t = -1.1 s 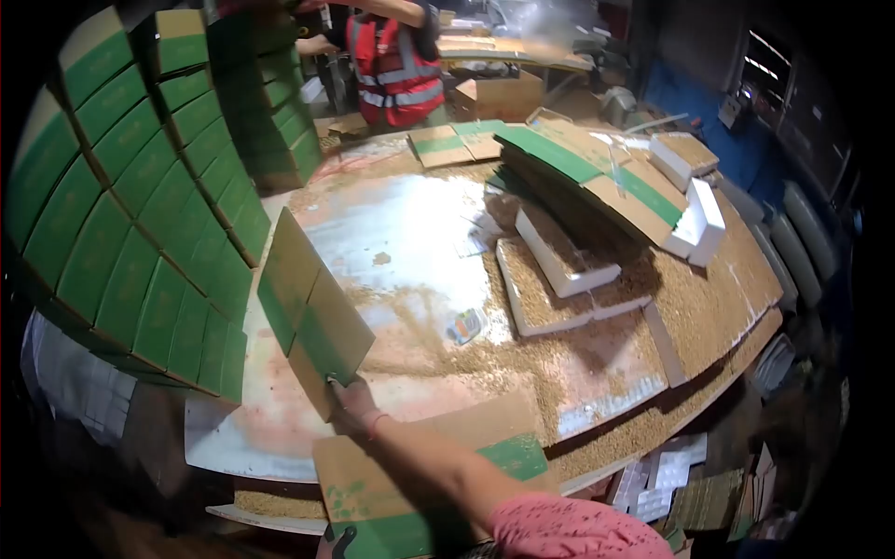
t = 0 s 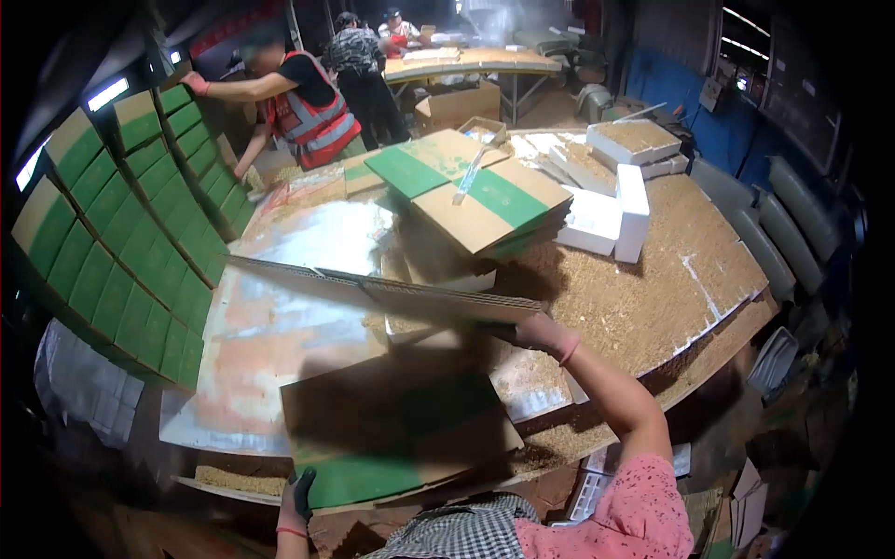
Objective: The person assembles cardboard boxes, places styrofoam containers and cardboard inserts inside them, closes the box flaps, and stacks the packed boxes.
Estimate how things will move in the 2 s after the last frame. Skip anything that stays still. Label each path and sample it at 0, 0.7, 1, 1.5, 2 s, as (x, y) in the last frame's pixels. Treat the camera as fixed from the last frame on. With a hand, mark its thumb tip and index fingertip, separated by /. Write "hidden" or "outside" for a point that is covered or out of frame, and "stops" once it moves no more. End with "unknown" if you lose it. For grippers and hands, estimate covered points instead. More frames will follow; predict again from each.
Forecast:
green and brown cardboard box: (385, 298) (377, 400) (382, 407) (385, 418) (377, 386)
left hand: (308, 475)/(303, 462) (302, 393)/(302, 369) (307, 378)/(301, 353) (450, 486)/(466, 448) (330, 416)/(326, 380)
right hand: (486, 333)/(473, 314) (433, 394)/(429, 363) (459, 422)/(465, 403) (433, 371)/(436, 338) (389, 443)/(400, 407)

